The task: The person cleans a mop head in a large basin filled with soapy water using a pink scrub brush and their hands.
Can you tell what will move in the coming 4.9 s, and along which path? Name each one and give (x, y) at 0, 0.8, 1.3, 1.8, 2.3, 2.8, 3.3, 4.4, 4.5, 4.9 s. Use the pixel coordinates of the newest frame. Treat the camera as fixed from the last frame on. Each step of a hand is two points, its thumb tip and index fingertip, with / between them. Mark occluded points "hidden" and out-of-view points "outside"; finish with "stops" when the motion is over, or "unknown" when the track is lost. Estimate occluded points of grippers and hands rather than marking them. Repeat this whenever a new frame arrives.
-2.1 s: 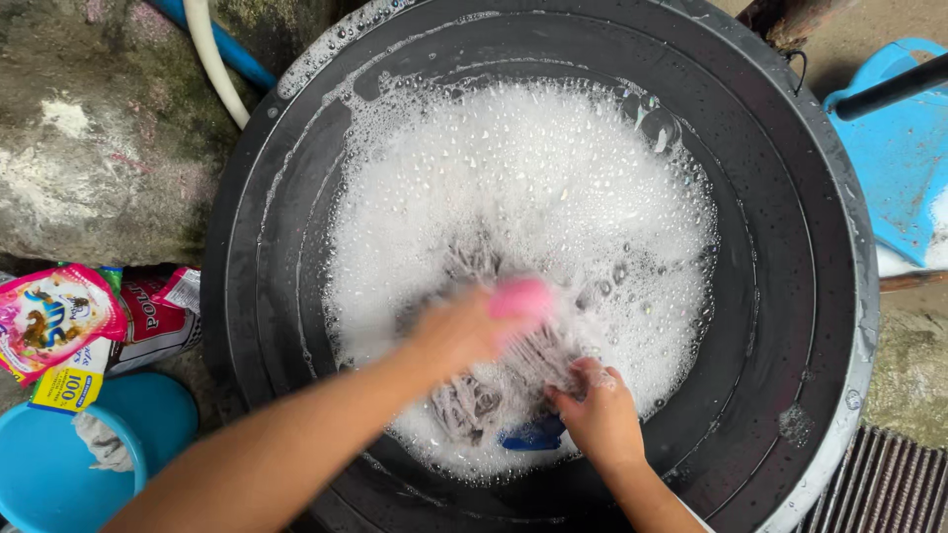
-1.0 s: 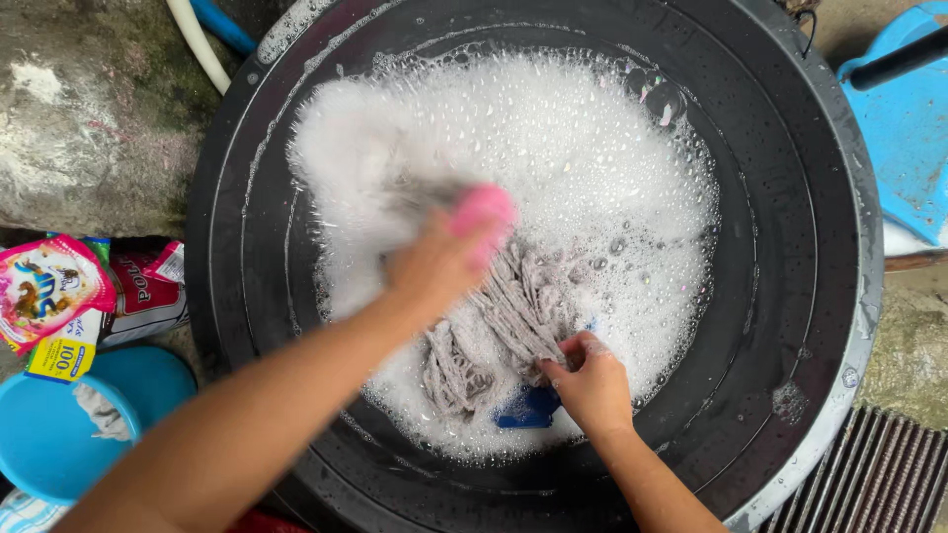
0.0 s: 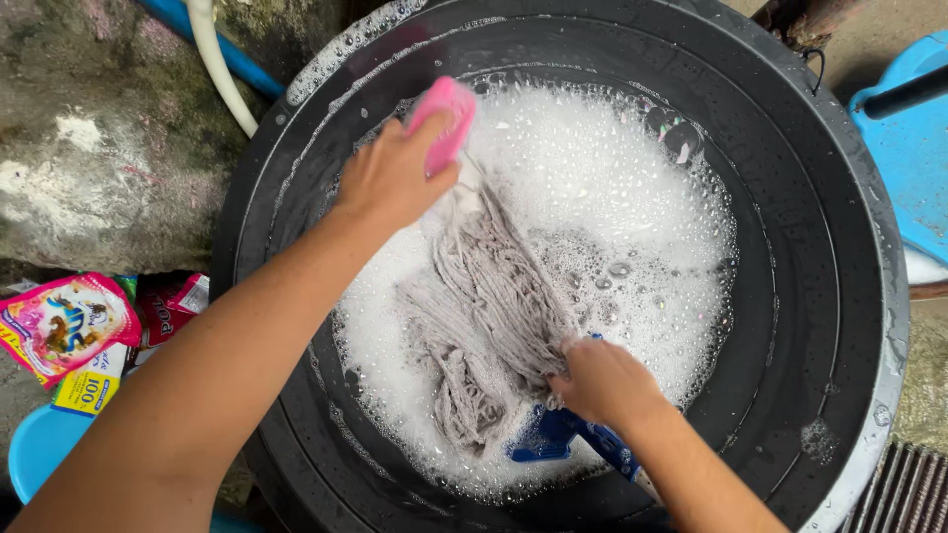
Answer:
pink scrub brush: (443, 123) (623, 303) (587, 328) (561, 280) (384, 136) (559, 333) (527, 329) (577, 352) (567, 351) (498, 293)
gray string mop with blue clamp and white handle: (504, 329) (502, 297) (504, 286) (515, 364) (498, 338) (467, 304) (507, 397) (483, 330) (483, 321) (509, 376)
left hand: (459, 179)/(459, 120) (596, 327)/(608, 295) (564, 332)/(578, 304) (539, 299)/(566, 280) (411, 166)/(388, 126) (525, 359)/(543, 319) (499, 360)/(517, 333) (538, 352)/(555, 323) (546, 363)/(561, 333) (485, 330)/(508, 302)
right hand: (547, 376)/(563, 348) (565, 347)/(584, 335) (536, 396)/(533, 410) (577, 413)/(578, 436) (507, 289)/(534, 252) (536, 411)/(551, 389) (574, 388)/(565, 379) (570, 402)/(585, 411) stops

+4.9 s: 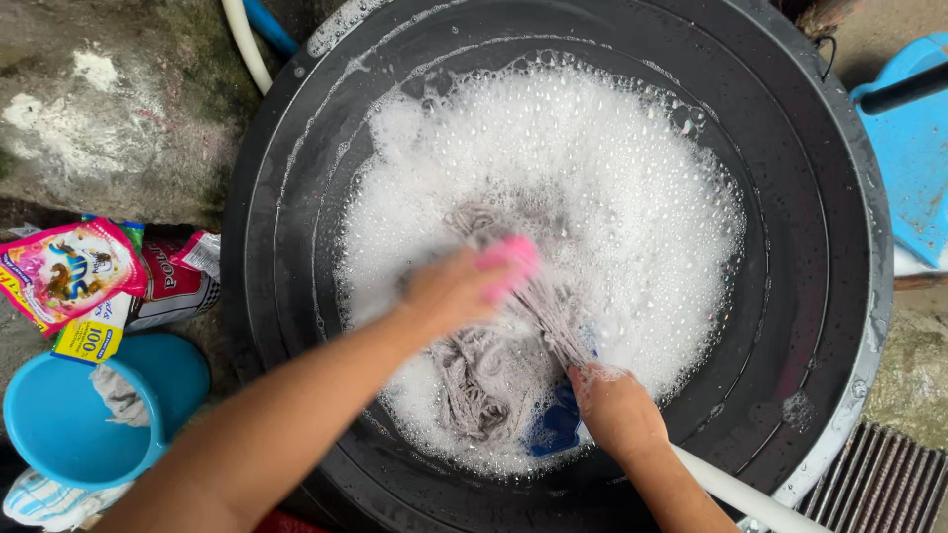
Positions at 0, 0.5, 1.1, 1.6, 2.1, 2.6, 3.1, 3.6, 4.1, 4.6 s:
pink scrub brush: (508, 265) (454, 219) (377, 187) (579, 347) (537, 330) (539, 324) (473, 243) (472, 213) (457, 266) (508, 300)
gray string mop with blue clamp and white handle: (511, 348) (504, 332) (483, 357) (511, 303) (526, 394) (533, 384) (524, 350) (519, 347) (511, 353) (525, 370)
left hand: (494, 300)/(517, 274) (444, 260)/(464, 230) (392, 232)/(383, 180) (547, 379)/(574, 328) (530, 379)/(560, 337) (515, 361)/(556, 316) (469, 281)/(511, 255) (457, 240)/(492, 212) (457, 319)/(482, 272) (496, 359)/(523, 307)
right hand: (573, 373)/(588, 388) (574, 371)/(584, 380) (434, 291)/(453, 241) (581, 387)/(593, 369) (590, 386)/(618, 355) (593, 399)/(619, 368) (593, 395)/(606, 363) (590, 395)/(607, 371) (580, 394)/(604, 400) (585, 386)/(608, 381)

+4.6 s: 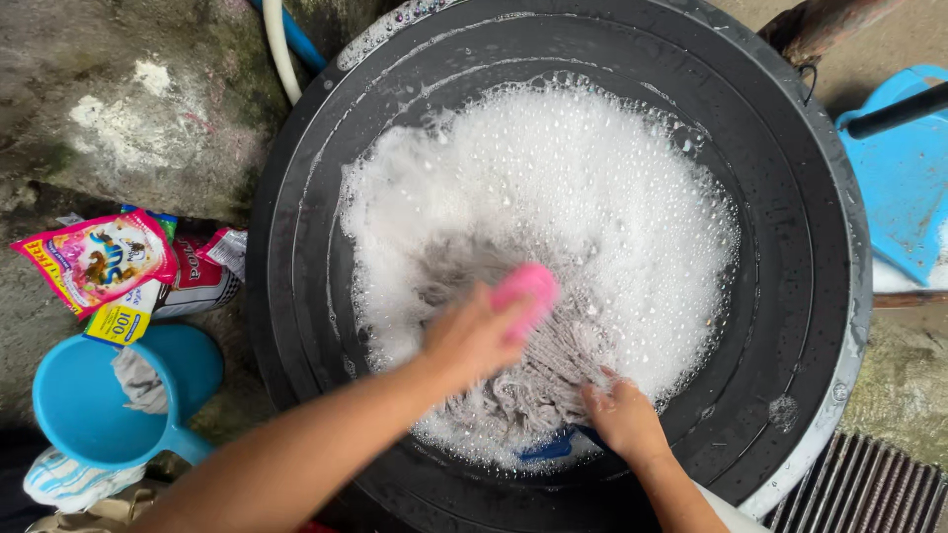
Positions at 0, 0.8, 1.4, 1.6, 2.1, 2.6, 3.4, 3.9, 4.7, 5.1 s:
pink scrub brush: (523, 301) (426, 201) (426, 201) (426, 201) (426, 201) (426, 201) hidden hidden hidden hidden
gray string mop with blue clamp and white handle: (533, 373) (545, 332) (518, 305) (544, 356) (560, 331) (589, 384) (739, 238) (571, 274) (564, 336) (573, 340)
left hand: (510, 355)/(537, 308) (501, 363)/(522, 300) (559, 375)/(554, 369) (561, 336)/(582, 315) (533, 331)/(536, 282) (506, 323)/(548, 280) (566, 253)/(622, 180) (475, 332)/(514, 316) (504, 206)/(495, 206) (577, 215)/(552, 193)
right hand: (590, 390)/(612, 386) (583, 438)/(570, 360) (610, 417)/(581, 367) (594, 430)/(587, 368) (655, 428)/(625, 357) (777, 483)/(714, 397) outside/(931, 391) (701, 468)/(704, 443) (655, 404)/(653, 390) (655, 419)/(713, 373)

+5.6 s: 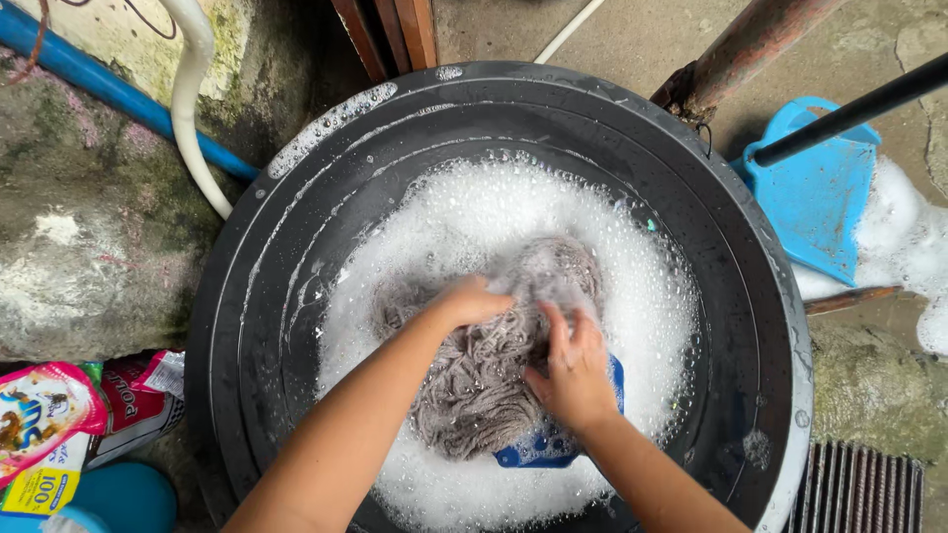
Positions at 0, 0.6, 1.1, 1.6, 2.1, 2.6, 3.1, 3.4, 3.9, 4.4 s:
pink scrub brush: hidden (453, 259) (563, 345) (544, 372) (512, 387) (454, 330) (424, 288) (543, 391) (501, 317) (462, 276)
gray string mop with blue clamp and white handle: (496, 370) (510, 358) (490, 316) (489, 328) (503, 332) (504, 364) (502, 363) (502, 347) (509, 373) (509, 365)
left hand: (518, 302)/(491, 287) (455, 263)/(415, 238) (548, 378)/(568, 320) (542, 399)/(546, 354) (499, 422)/(524, 368) (443, 359)/(474, 328) (448, 296)/(447, 279) (534, 383)/(535, 343) (507, 337)/(515, 322) (471, 304)/(474, 290)
right hand: (527, 372)/(546, 301) (599, 458)/(545, 402) (574, 470)/(592, 395) (561, 461)/(555, 399) (585, 470)/(556, 398) (582, 477)/(556, 403) stops

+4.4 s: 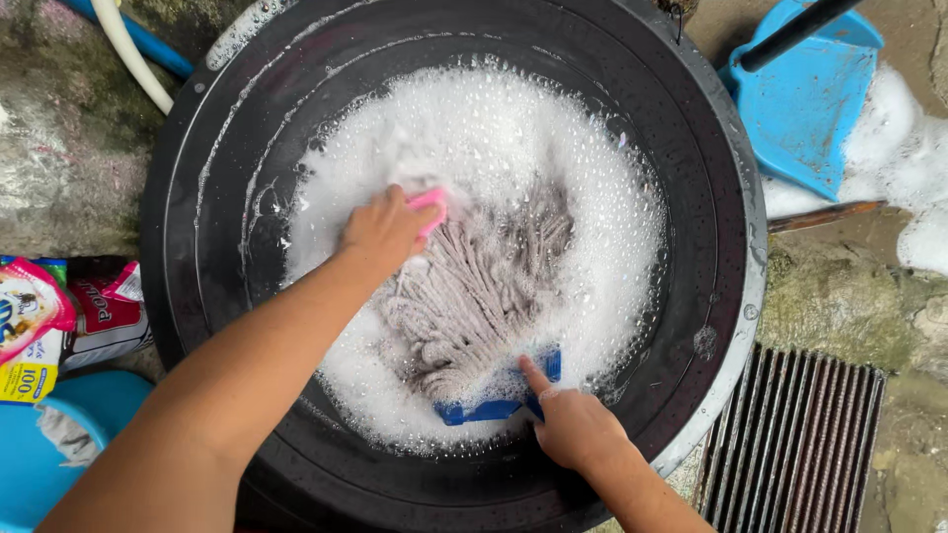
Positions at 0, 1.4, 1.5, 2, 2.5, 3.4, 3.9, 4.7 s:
pink scrub brush: (427, 212) (496, 216) (426, 179) (478, 322) (402, 236) (409, 206) (349, 238) (365, 94)
gray string mop with blue clamp and white handle: (477, 311) (465, 324) (457, 320) (460, 369) (452, 329) (448, 330) (446, 322) (452, 315)
left hand: (436, 244)/(441, 228) (513, 252)/(516, 169) (443, 200)/(424, 123) (467, 346)/(500, 327) (417, 238)/(410, 233) (397, 214)/(388, 199) (332, 225)/(335, 207) (391, 142)/(350, 78)
right hand: (543, 425)/(530, 355) (538, 433)/(524, 357) (552, 436)/(528, 358) (556, 444)/(521, 372) (552, 446)/(517, 375) (551, 452)/(518, 379) (530, 444)/(514, 369) (527, 434)/(527, 369)

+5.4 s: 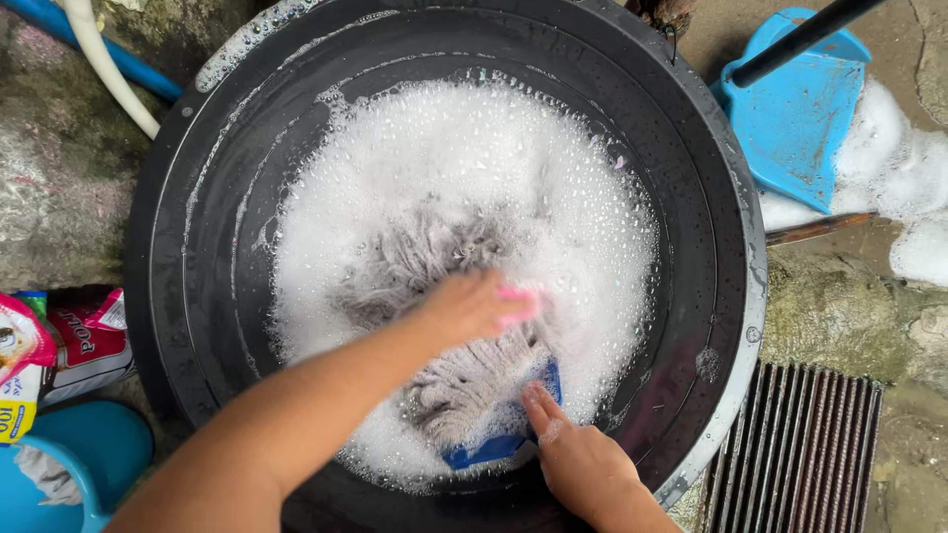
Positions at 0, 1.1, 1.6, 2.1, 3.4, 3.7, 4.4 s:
pink scrub brush: (517, 306) (415, 243) (488, 269) (534, 327) (327, 249) (405, 292) (355, 241)
gray string mop with blue clamp and white handle: (474, 363) (466, 338) (478, 354) (444, 308) (456, 338) (465, 334) (471, 320)
left hand: (510, 317)/(538, 299) (436, 282)/(449, 255) (481, 309)/(494, 289) (504, 313)/(511, 299) (338, 285)/(344, 251) (380, 311)/(417, 282) (380, 275)/(400, 236)
right hand: (550, 449)/(534, 385) (560, 453)/(547, 389) (551, 452)/(540, 388) (551, 457)/(544, 395) (553, 450)/(535, 384) (564, 437)/(520, 387) (584, 431)/(540, 380)

